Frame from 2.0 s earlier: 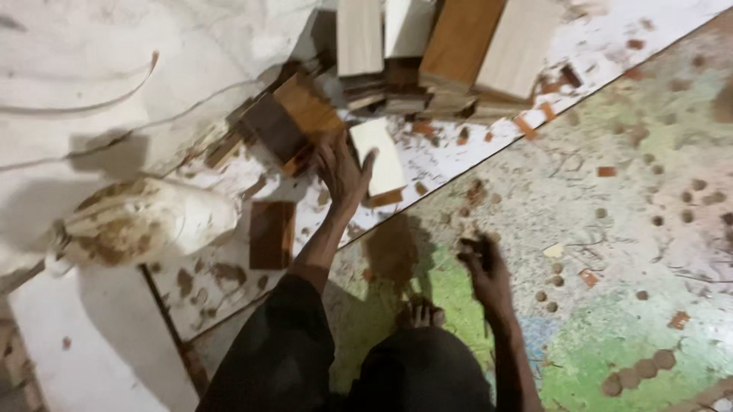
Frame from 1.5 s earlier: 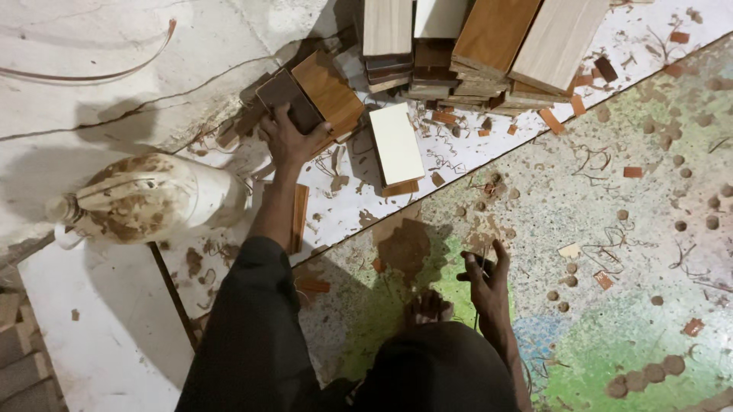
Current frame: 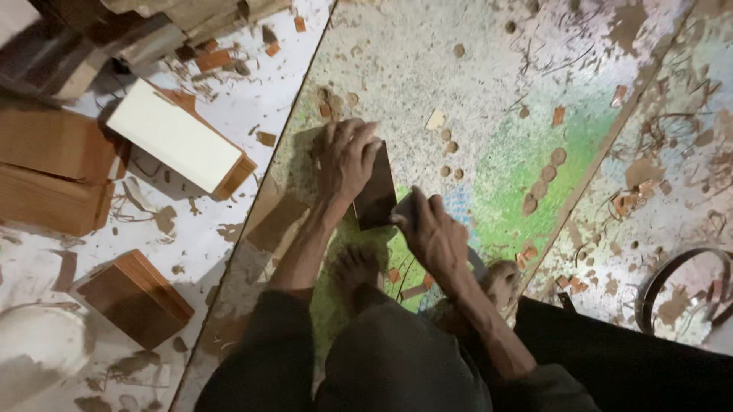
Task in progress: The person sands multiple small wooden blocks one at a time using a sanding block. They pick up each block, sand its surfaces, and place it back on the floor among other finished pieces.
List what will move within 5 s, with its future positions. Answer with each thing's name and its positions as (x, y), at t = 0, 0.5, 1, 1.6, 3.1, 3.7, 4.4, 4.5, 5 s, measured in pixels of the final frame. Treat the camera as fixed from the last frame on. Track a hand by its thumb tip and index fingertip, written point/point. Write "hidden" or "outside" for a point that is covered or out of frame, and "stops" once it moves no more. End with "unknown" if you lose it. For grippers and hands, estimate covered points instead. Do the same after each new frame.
dark brown wooden block: (371, 183) (374, 200) (372, 199) (370, 211) (343, 180) (371, 189) (369, 196) (370, 195) (362, 188)
slotted metal scraper blade: (429, 229) (437, 213) (438, 183) (446, 191) (426, 150) (430, 250) (441, 207) (443, 187) (431, 153)
left hand: (380, 140)/(377, 123) (379, 163)/(384, 144) (373, 167)/(373, 143) (382, 187)/(370, 147) (374, 182)/(360, 174) (372, 159)/(383, 146) (385, 161)/(382, 163) (391, 168)/(388, 167) (327, 150)/(315, 143)
right hand: (395, 217)/(418, 186) (385, 176)/(400, 157) (381, 172)/(391, 153) (390, 190)/(390, 172) (386, 176)/(379, 169) (388, 229)/(403, 207) (384, 193)/(397, 174) (390, 184)/(401, 162) (370, 171)/(367, 141)

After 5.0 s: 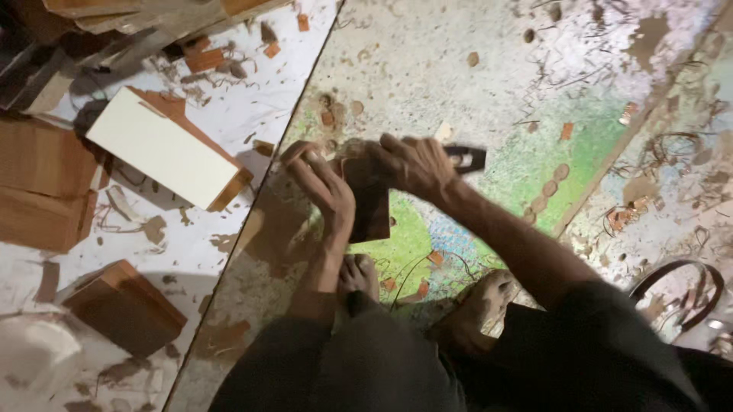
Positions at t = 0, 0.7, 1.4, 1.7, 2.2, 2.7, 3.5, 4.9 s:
dark brown wooden block: (366, 201) (355, 203) (336, 190) (346, 187) (347, 212) (354, 205) (353, 196) (374, 207)
slotted metal scraper blade: (435, 158) (452, 210) (454, 170) (440, 169) (429, 229) (533, 203) (461, 197) (443, 189)
left hand: (328, 154)/(316, 145) (391, 182)/(393, 165) (378, 185)/(387, 144) (378, 178)/(373, 133) (365, 203)/(360, 167) (324, 133)/(305, 110) (406, 199)/(407, 204) (351, 161)/(346, 148)
right hand: (371, 173)/(370, 142) (397, 190)/(408, 174) (395, 194)/(392, 174) (377, 177)/(374, 153) (372, 216)/(383, 191) (507, 170)/(572, 155) (444, 193)/(472, 159) (378, 183)/(391, 155)

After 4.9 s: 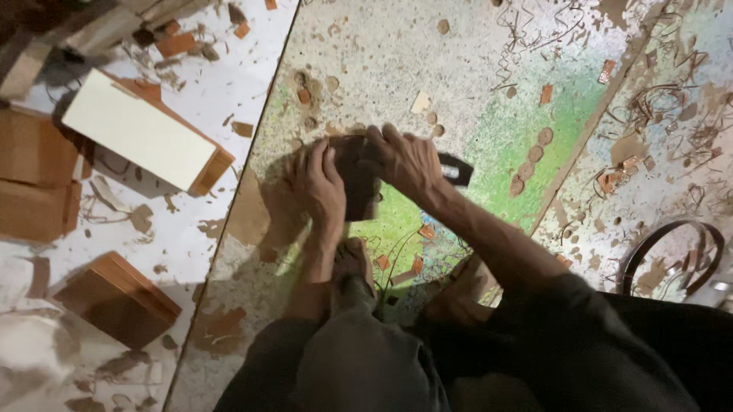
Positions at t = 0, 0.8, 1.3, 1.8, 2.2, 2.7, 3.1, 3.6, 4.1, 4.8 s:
dark brown wooden block: (355, 181) (331, 168) (335, 166) (349, 184) (354, 185) (354, 181) (350, 157) (340, 183) (333, 193) (329, 202)
slotted metal scraper blade: (426, 164) (419, 179) (416, 156) (408, 188) (414, 146) (408, 177) (409, 229) (431, 204) (423, 196) (430, 222)
left hand: (330, 139)/(324, 126) (347, 151)/(352, 139) (301, 161)/(281, 146) (340, 133)/(348, 123) (333, 143)/(332, 112) (335, 124)/(325, 114) (355, 152)/(332, 125) (374, 171)/(358, 143) (358, 171)/(358, 149) (372, 201)/(364, 179)
right hand: (362, 163)/(372, 135) (362, 169)/(366, 143) (357, 162)/(346, 141) (358, 172)/(374, 159) (346, 154)/(351, 130) (353, 165)/(371, 138) (352, 220)/(371, 191) (378, 182)/(396, 159) (367, 180)/(378, 158) (375, 212)/(388, 187)

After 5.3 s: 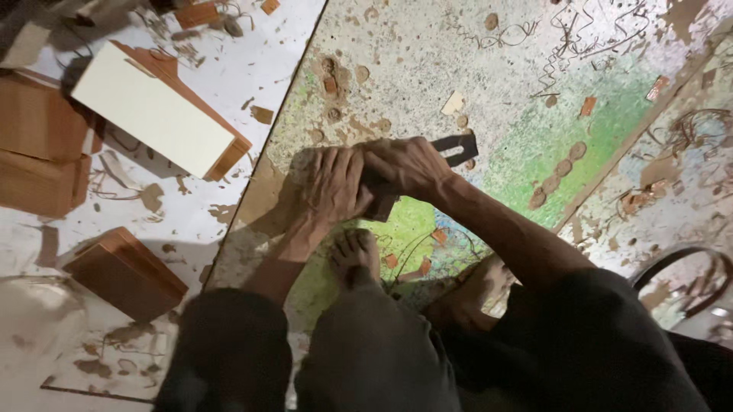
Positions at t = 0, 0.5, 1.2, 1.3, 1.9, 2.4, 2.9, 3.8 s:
dark brown wooden block: (357, 191) (347, 182) (208, 159) (148, 110) (144, 123) stops
golden brown wooden block: (34, 183) (34, 183) (34, 183) (34, 183) outside (379, 207) (397, 199) (389, 179)
slotted metal scraper blade: (431, 154) (507, 182) (460, 183) (457, 178) (418, 210) (454, 196) (442, 249) (404, 242)
left hand: (359, 174)/(359, 151) (331, 214)/(342, 195) (160, 152)/(150, 132) (142, 119)/(112, 110) (52, 144)/outside (349, 171)/(357, 152) (398, 160)/(406, 148) (381, 143)/(374, 122)
right hand: (368, 184)/(366, 150) (536, 135)/(533, 142) (497, 120)/(490, 128) (489, 121)/(487, 123) (410, 187)/(404, 187) (433, 186)/(442, 158) (404, 229)/(426, 207) (375, 231)/(401, 196)

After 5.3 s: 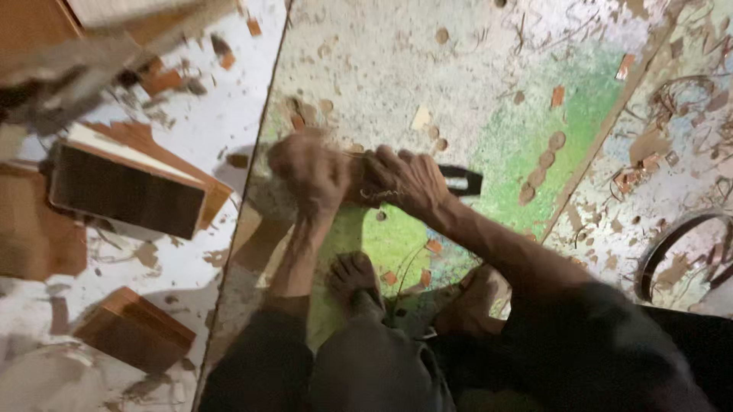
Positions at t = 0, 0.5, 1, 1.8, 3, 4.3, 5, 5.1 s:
golden brown wooden block: (349, 179) (355, 184) (356, 184) (355, 215) (334, 209) (327, 209) (328, 207) (316, 206)
slotted metal scraper blade: (433, 177) (428, 223) (425, 170) (443, 170) (438, 165) (466, 220) (398, 212) (365, 190)
left hand: (346, 157)/(342, 143) (340, 153)/(351, 135) (353, 159)/(346, 130) (370, 165)/(362, 174) (358, 179)/(354, 159) (374, 227)/(358, 200) (289, 198)/(282, 185) (286, 203)/(276, 187)
right hand: (379, 192)/(373, 156) (375, 197)/(388, 179) (361, 166)/(369, 143) (375, 190)/(376, 163) (376, 181)/(370, 156) (470, 163)/(477, 168) (344, 219)/(335, 201) (325, 204)/(308, 181)

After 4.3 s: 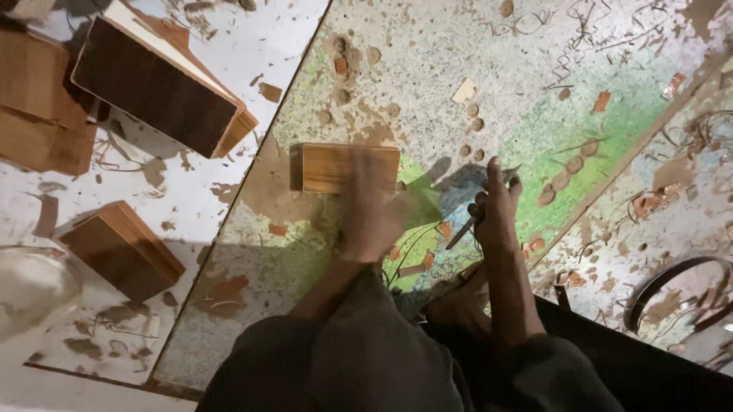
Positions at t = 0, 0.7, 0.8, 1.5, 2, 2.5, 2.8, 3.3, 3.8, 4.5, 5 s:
golden brown wooden block: (349, 168) (348, 168) (337, 165) (361, 117) (370, 110) (397, 146) (398, 142) (400, 150) (383, 136) (360, 144) (385, 123)
slotted metal scraper blade: (479, 215) (417, 189) (388, 160) (490, 169) (480, 172) (449, 214) (447, 208) (473, 108) (456, 200) (479, 128) (448, 213)
left hand: (392, 197)/(383, 165) (309, 152)/(304, 137) (305, 156)/(298, 138) (390, 109)/(397, 88) (340, 89)/(332, 72) (411, 99)/(409, 83) (398, 101)/(410, 88) (392, 105)/(395, 73) (390, 118)/(397, 108) (404, 145)/(404, 133) (393, 115)/(394, 91)
right hand: (497, 157)/(500, 166) (360, 186)/(355, 165) (345, 166)/(332, 138) (472, 162)/(495, 136) (450, 169)/(479, 134) (410, 170)/(433, 151) (405, 162)/(428, 142) (402, 114)/(407, 87) (402, 171)/(422, 155) (411, 151)/(413, 124) (395, 188)/(410, 169)

